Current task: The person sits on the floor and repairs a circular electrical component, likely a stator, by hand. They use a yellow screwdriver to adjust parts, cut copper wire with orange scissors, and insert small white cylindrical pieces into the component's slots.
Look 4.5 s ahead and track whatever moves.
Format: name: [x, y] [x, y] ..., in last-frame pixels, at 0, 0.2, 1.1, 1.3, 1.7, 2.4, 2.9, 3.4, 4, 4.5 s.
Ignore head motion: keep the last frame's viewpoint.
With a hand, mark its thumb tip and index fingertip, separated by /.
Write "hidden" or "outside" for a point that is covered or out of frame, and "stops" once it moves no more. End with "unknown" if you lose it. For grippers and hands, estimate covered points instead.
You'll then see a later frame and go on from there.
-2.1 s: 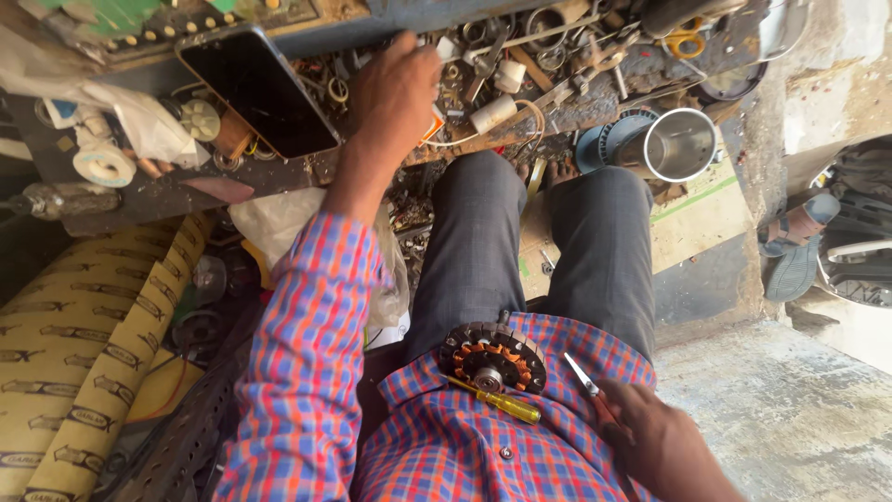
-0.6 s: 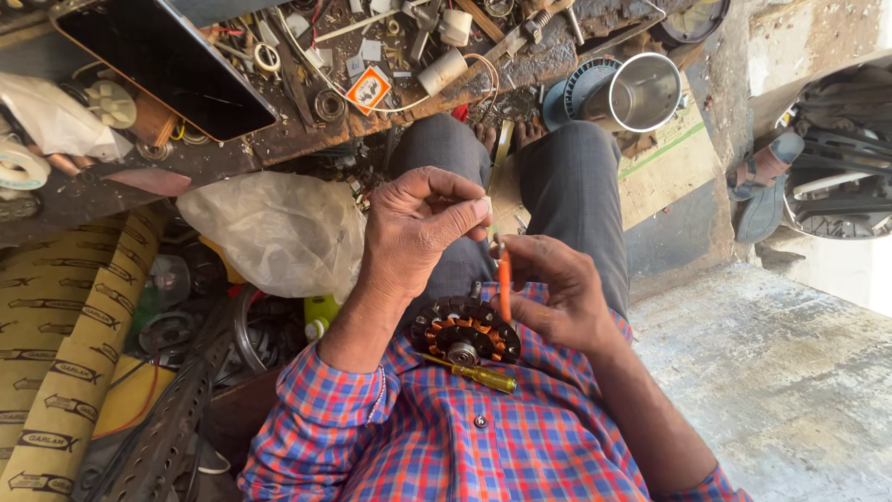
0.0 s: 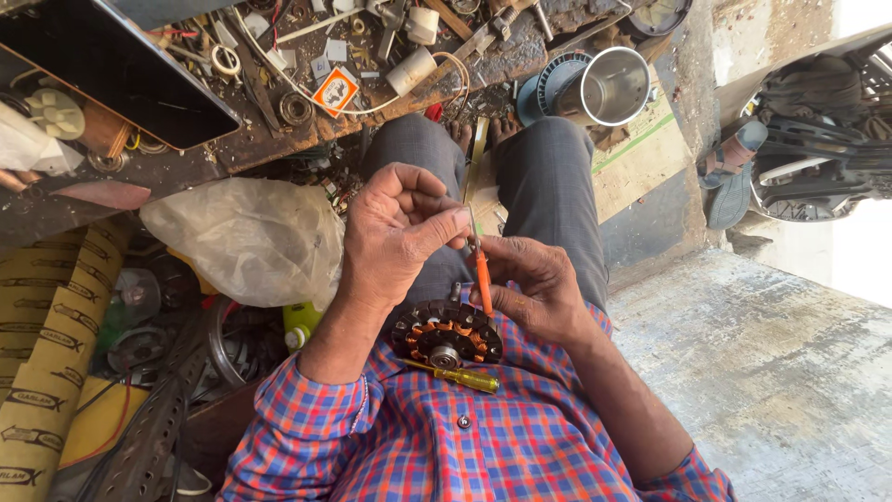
round stator with copper windings: [446, 339] [446, 339] [446, 339] [446, 339] [446, 339] [451, 322] [468, 305] [469, 305] [471, 304] [463, 300]
orange-handled scissors: [482, 272] [530, 287] hidden hidden hidden hidden hidden [598, 356] stops
small white insulation piece: [467, 212] [465, 224] [459, 272] [458, 279] [453, 266] [458, 288] [461, 303] [466, 301] [467, 300] hidden
left hand: [460, 213]/[441, 192] [446, 217]/[433, 193] [449, 271]/[444, 248] [450, 278]/[443, 264] [445, 272]/[433, 252] [412, 294]/[418, 281] [455, 322]/[459, 306] [459, 311]/[464, 299] [460, 315]/[468, 298] [474, 312]/[471, 305]
right hand: [477, 299]/[475, 240] [536, 314]/[534, 271] [469, 284]/[465, 268] [470, 286]/[467, 275] [465, 271]/[465, 260] [488, 317]/[483, 277] [479, 318]/[469, 296] stops

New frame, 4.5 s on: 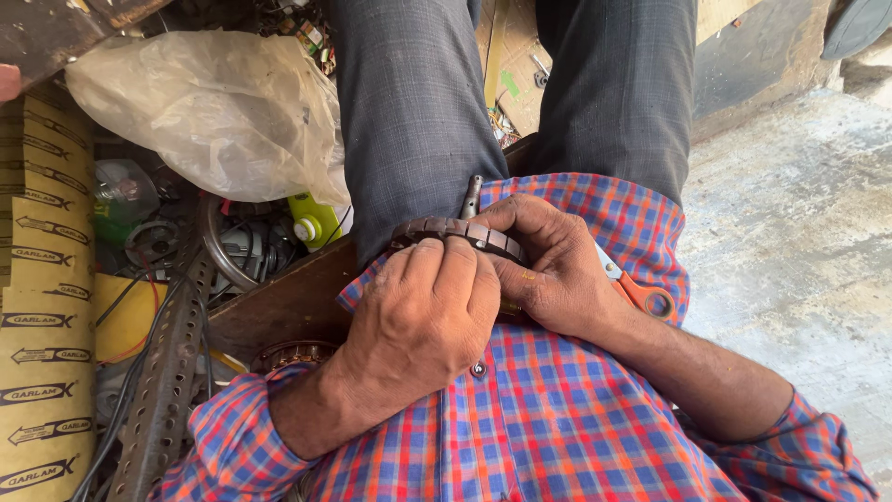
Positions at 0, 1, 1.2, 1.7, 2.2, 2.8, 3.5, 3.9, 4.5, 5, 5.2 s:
round stator with copper windings: [463, 240] [454, 266] [442, 263] [430, 262] [439, 261] [461, 250] [437, 281] [470, 269] [470, 257] [449, 264] [461, 263]
yellow screwdriver: [472, 309] [472, 309] [472, 309] [472, 309] [316, 336] [448, 358] [312, 317] [422, 231] [427, 294] [378, 219] [417, 316]
left hand: [473, 265]/[470, 254] [427, 265]/[436, 242] [434, 266]/[455, 252] [419, 303]/[420, 284] [399, 306]/[385, 295] [477, 290]/[458, 291] [391, 286]/[357, 247] [467, 240]/[447, 203] [460, 267]/[439, 250] [429, 232]/[408, 206] [439, 271]/[432, 258]
right hand: [475, 267]/[471, 237] [475, 272]/[468, 240] [475, 271]/[465, 238] [477, 257]/[468, 231] [481, 256]/[471, 229] [478, 253]/[466, 223] [468, 277]/[455, 224] [490, 257]/[478, 229] [471, 264]/[465, 238] stops

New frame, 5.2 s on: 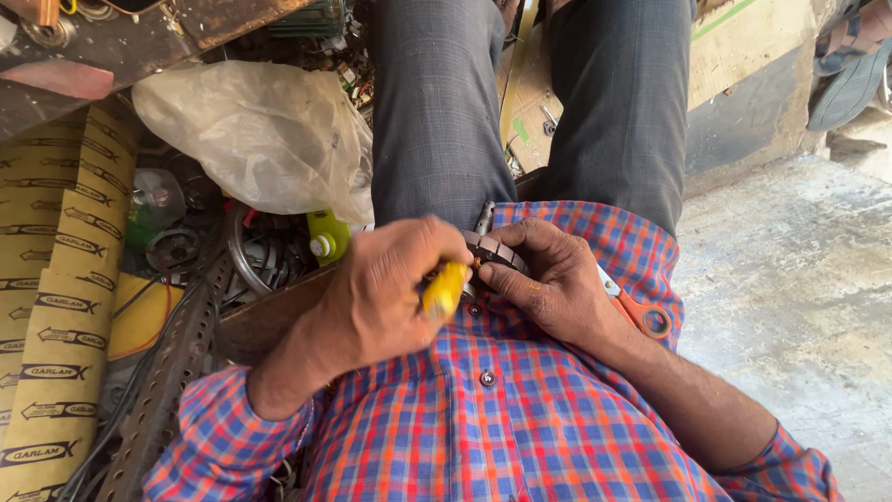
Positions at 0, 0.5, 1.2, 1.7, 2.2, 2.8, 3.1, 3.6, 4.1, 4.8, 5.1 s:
round stator with copper windings: [481, 257] [470, 258] [465, 255] [446, 303] [432, 303] stops
orange-handled scissors: [631, 307] [631, 307] [631, 307] [631, 307] [597, 291] [575, 259] [507, 229] [504, 218] [515, 221] [567, 260] [570, 313]
yellow screwdriver: [446, 287] [417, 214] [488, 346] [453, 329] stops
small white insulation piece: hidden hidden hidden hidden hidden hidden [483, 122] [484, 130] [492, 123] [469, 157] [460, 172]
left hand: [459, 266]/[456, 250] [448, 235]/[437, 216] [455, 326]/[465, 306] [423, 272]/[416, 270] outside [368, 54]/[368, 37] [473, 124]/[473, 103] [476, 129]/[468, 103] [480, 120]/[476, 100] [458, 140]/[446, 105] [479, 182]/[483, 166]
right hand: [488, 269]/[484, 250] [485, 273]/[483, 253] [492, 272]/[487, 252] [520, 276]/[513, 229] [600, 321]/[608, 304] [586, 284]/[574, 228] [510, 262]/[511, 177] [507, 244]/[504, 175] [508, 249]/[516, 171] [567, 279]/[574, 244] [564, 321]/[564, 300]

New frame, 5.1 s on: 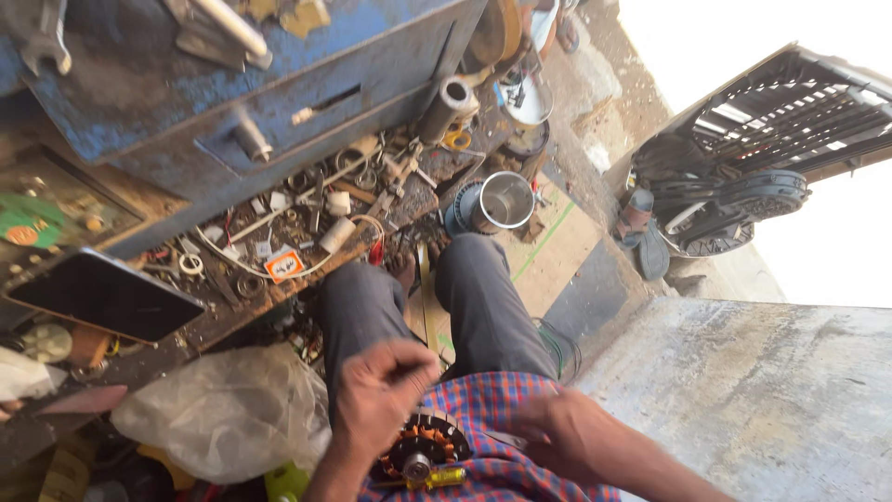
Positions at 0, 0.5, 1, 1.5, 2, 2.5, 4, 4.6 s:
round stator with copper windings: [421, 446] [421, 446] [421, 446] [421, 446] [421, 446] [425, 412] [427, 396] [417, 406]
orange-handled scissors: [527, 443] [538, 430] [548, 417] stops
small white insulation piece: [416, 365] [411, 383] [416, 382] [400, 382] [413, 400] [427, 419] hidden [433, 417]
left hand: [431, 368]/[429, 358] [405, 386]/[396, 365] [408, 389]/[401, 380] [399, 388]/[386, 375] [385, 414]/[386, 403] [424, 427]/[422, 416] [445, 428]/[438, 414] [438, 434]/[425, 411]
right hand: [528, 455]/[522, 437] [425, 391]/[418, 379] [421, 383]/[422, 379] [416, 388]/[407, 380] [471, 407]/[463, 377] [458, 428]/[444, 415] [450, 433]/[451, 416] [449, 446]/[445, 422]

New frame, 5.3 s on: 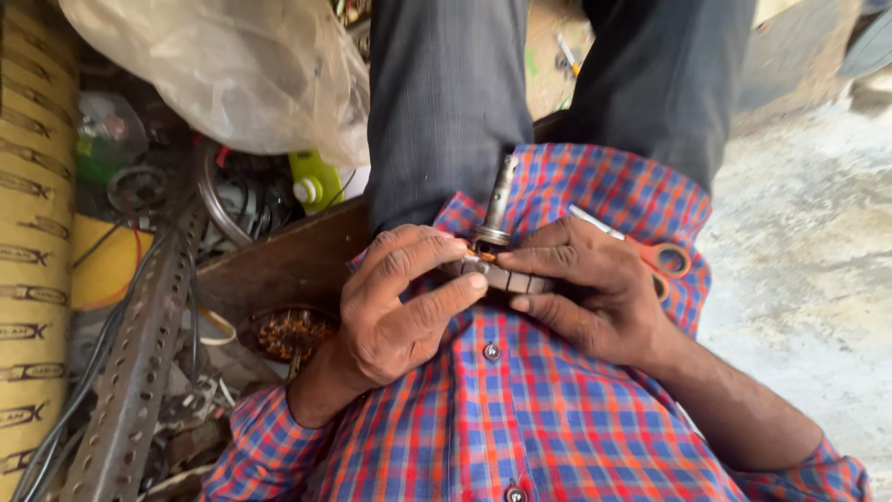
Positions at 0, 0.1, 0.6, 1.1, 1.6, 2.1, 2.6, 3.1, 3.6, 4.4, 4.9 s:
round stator with copper windings: [488, 272] [491, 273] [483, 313] [483, 300] [471, 304] [515, 271] [497, 257] [498, 278] [520, 263] [511, 260] [504, 245]
yellow screwdriver: [508, 300] [508, 300] [508, 300] [508, 300] [508, 300] [508, 300] [508, 300] [299, 315] [502, 229] [417, 232] [503, 344]
left hand: [476, 293]/[480, 276] [480, 294]/[492, 283] [443, 324]/[449, 284] [483, 306]/[491, 272] [473, 184]/[463, 158] [504, 265]/[521, 239] [442, 288]/[448, 264] [388, 299]/[365, 266] [534, 242]/[529, 195] [470, 233]/[450, 200] [488, 283]/[506, 271]
right hand: [516, 306]/[507, 258] [517, 300]/[506, 251] [524, 347]/[512, 281] [518, 341]/[510, 275] [521, 342]/[500, 299] [536, 256]/[523, 222] [537, 250]/[525, 210] [521, 269]/[509, 213] [542, 257]/[524, 223] [521, 253]/[508, 223] [510, 251]/[497, 218]

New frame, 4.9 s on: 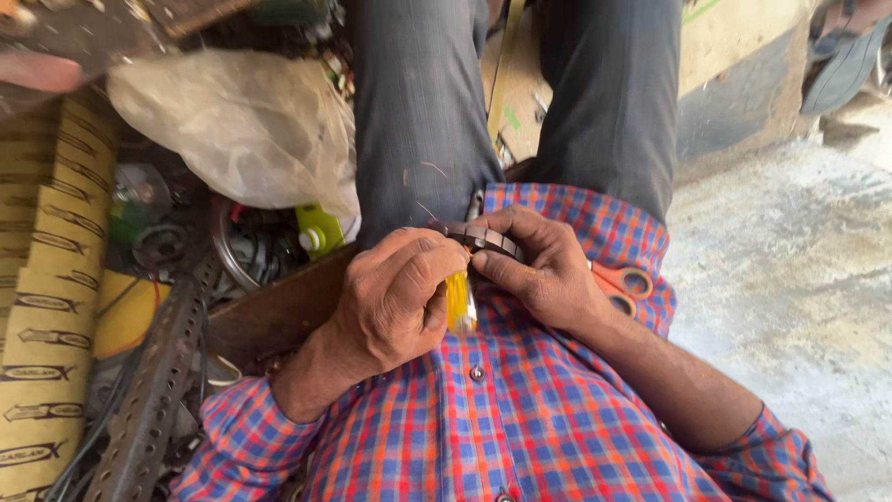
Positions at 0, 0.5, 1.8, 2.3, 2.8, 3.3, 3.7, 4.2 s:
round stator with copper windings: [471, 244] [461, 252] [452, 273] stops
orange-handled scissors: [613, 282] [613, 282] [569, 202] [498, 186] [517, 193] [497, 195] [586, 259] [593, 337]
yellow screwdriver: [459, 294] [478, 312] stops
small white insulation piece: hidden hidden outside [484, 95] [464, 98] [485, 109] [446, 122] [515, 231]
left hand: [458, 273]/[468, 255] [443, 292]/[439, 287] outside [474, 99]/[475, 80] [465, 103]/[461, 59] [475, 106]/[443, 68] [447, 128]/[443, 85] [505, 229]/[510, 210]
right hand: [483, 259]/[471, 233] [499, 257]/[488, 223] [562, 244]/[561, 169] [492, 232]/[491, 137] [508, 235]/[513, 152] [493, 232]/[497, 149] [598, 287]/[601, 250] [537, 235]/[536, 217]

